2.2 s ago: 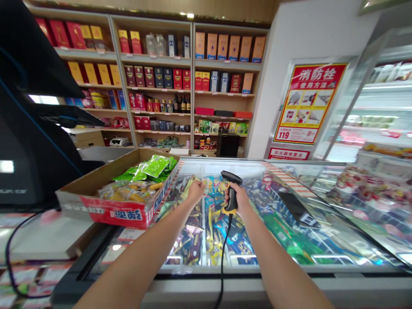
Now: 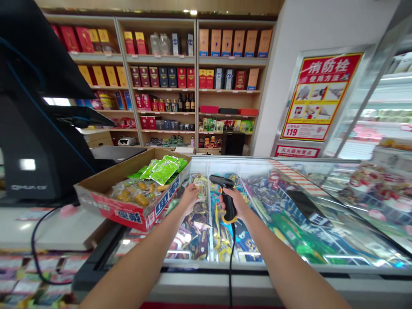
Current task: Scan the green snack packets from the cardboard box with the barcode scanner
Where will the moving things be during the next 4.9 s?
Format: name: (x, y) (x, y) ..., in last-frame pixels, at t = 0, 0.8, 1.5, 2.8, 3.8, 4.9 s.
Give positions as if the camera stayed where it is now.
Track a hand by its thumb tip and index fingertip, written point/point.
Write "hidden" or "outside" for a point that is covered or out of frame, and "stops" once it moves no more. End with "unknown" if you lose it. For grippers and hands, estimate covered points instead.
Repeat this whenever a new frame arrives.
black and yellow barcode scanner: (227, 197) (224, 201) (239, 185) (224, 201) (224, 200) (238, 186)
small clear snack packet: (200, 186) (198, 181) (221, 180) hidden hidden hidden
small clear snack packet: hidden hidden hidden hidden (197, 182) (210, 181)
left hand: (205, 187)/(201, 186) (204, 191)/(202, 183) (222, 179)/(218, 175) (166, 188)/(166, 185) (199, 192)/(197, 184) (210, 180)/(208, 181)
right hand: (223, 188)/(221, 192) (218, 195)/(217, 199) (237, 178)/(237, 183) (221, 194)/(216, 197) (219, 194)/(218, 197) (235, 179)/(234, 183)

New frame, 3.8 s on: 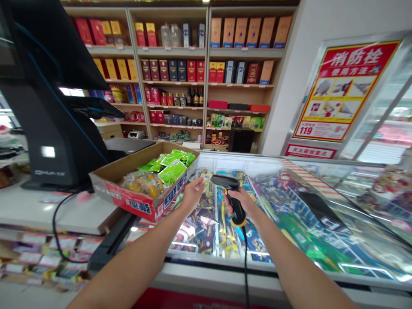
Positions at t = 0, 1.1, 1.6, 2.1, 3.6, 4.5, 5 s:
black and yellow barcode scanner: (232, 197) (247, 184) (242, 186) (240, 187) (233, 197) (248, 184) (242, 186)
small clear snack packet: (204, 178) (217, 177) hidden hidden hidden hidden hidden
small clear snack packet: hidden hidden hidden (151, 185) (207, 177) hidden hidden
left hand: (206, 187)/(204, 179) (217, 176)/(215, 177) (188, 172)/(188, 172) (151, 187)/(153, 182) (212, 188)/(213, 180) unknown
right hand: (228, 191)/(226, 194) (244, 176)/(243, 181) (239, 179)/(237, 182) (236, 181)/(236, 184) (228, 190)/(226, 193) (245, 177)/(245, 181) (240, 180)/(237, 182)

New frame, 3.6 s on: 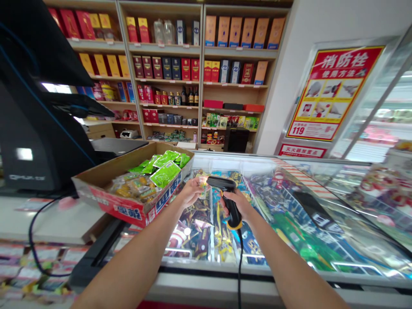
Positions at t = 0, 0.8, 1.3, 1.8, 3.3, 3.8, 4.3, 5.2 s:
black and yellow barcode scanner: (228, 199) (243, 185) (237, 187) (233, 191) (227, 199) (239, 187) (243, 185) (239, 186)
small clear snack packet: hidden hidden hidden hidden hidden (202, 180) (213, 180) hidden
right hand: (223, 192)/(221, 196) (240, 178)/(240, 183) (235, 181)/(232, 184) (230, 184)/(227, 186) (222, 194)/(221, 198) (236, 180)/(234, 184) (241, 178)/(239, 181) (235, 181)/(233, 183)

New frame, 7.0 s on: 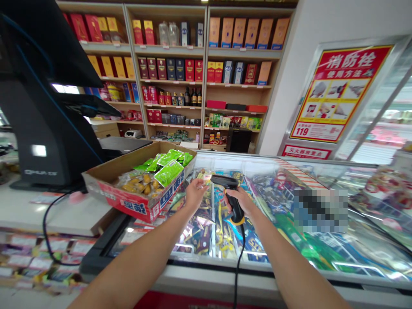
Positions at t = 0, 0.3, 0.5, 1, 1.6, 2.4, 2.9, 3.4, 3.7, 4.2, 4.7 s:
black and yellow barcode scanner: (231, 196) (233, 194) (236, 189) (247, 182) (244, 183) (241, 185) (238, 187) (231, 197) (228, 200) (228, 200) (248, 183)
small clear snack packet: (204, 177) (204, 177) (205, 178) (219, 176) hidden hidden hidden hidden hidden hidden hidden
small clear snack packet: hidden hidden hidden hidden hidden hidden (183, 162) (199, 177) (200, 178) (201, 178) (221, 179)
left hand: (208, 186)/(204, 183) (208, 186)/(204, 184) (208, 186)/(204, 183) (218, 179)/(215, 176) (197, 171)/(195, 170) unknown
right hand: (226, 190)/(225, 194) (228, 188)/(225, 190) (233, 182)/(230, 185) (244, 176)/(241, 178) (243, 177)/(240, 179) (238, 178)/(237, 180) (235, 181)/(232, 183) (225, 193)/(222, 195) (221, 197)/(222, 200) (221, 197)/(222, 201) (245, 176)/(243, 179)

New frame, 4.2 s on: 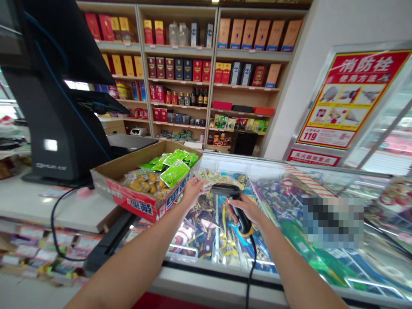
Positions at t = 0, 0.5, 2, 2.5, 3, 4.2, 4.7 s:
black and yellow barcode scanner: (235, 204) (256, 187) (247, 190) (246, 190) (245, 190) (234, 203) (239, 197)
small clear snack packet: (207, 179) (228, 181) hidden hidden hidden hidden hidden
left hand: (209, 179)/(203, 182) (227, 184)/(222, 184) (166, 177)/(160, 174) (163, 182)/(158, 178) unknown
right hand: (229, 201)/(229, 205) (253, 180)/(251, 183) (244, 184)/(241, 185) (243, 184)/(240, 186) (242, 185)/(238, 186) (226, 201)/(230, 209) (232, 193)/(232, 198)

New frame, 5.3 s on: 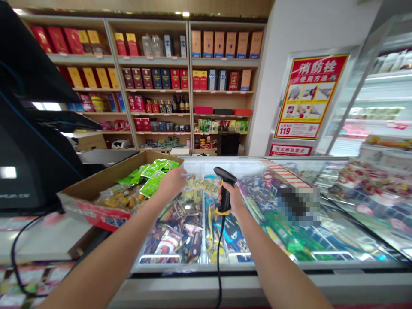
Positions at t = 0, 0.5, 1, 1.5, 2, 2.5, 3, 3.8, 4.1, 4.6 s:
black and yellow barcode scanner: (225, 188) (224, 188) (223, 189) (221, 191) (217, 198) (213, 202) (213, 201) (238, 182) (231, 184) (218, 194)
small clear snack packet: hidden hidden hidden (147, 173) (187, 183) (186, 182) (188, 184) hidden hidden hidden
right hand: (221, 182)/(221, 185) (221, 183)/(220, 185) (219, 184)/(218, 186) (217, 185)/(216, 187) (212, 193)/(210, 195) (206, 199)/(206, 203) (206, 200)/(207, 204) (237, 175)/(236, 179) (230, 178)/(228, 181) (214, 188)/(213, 191)

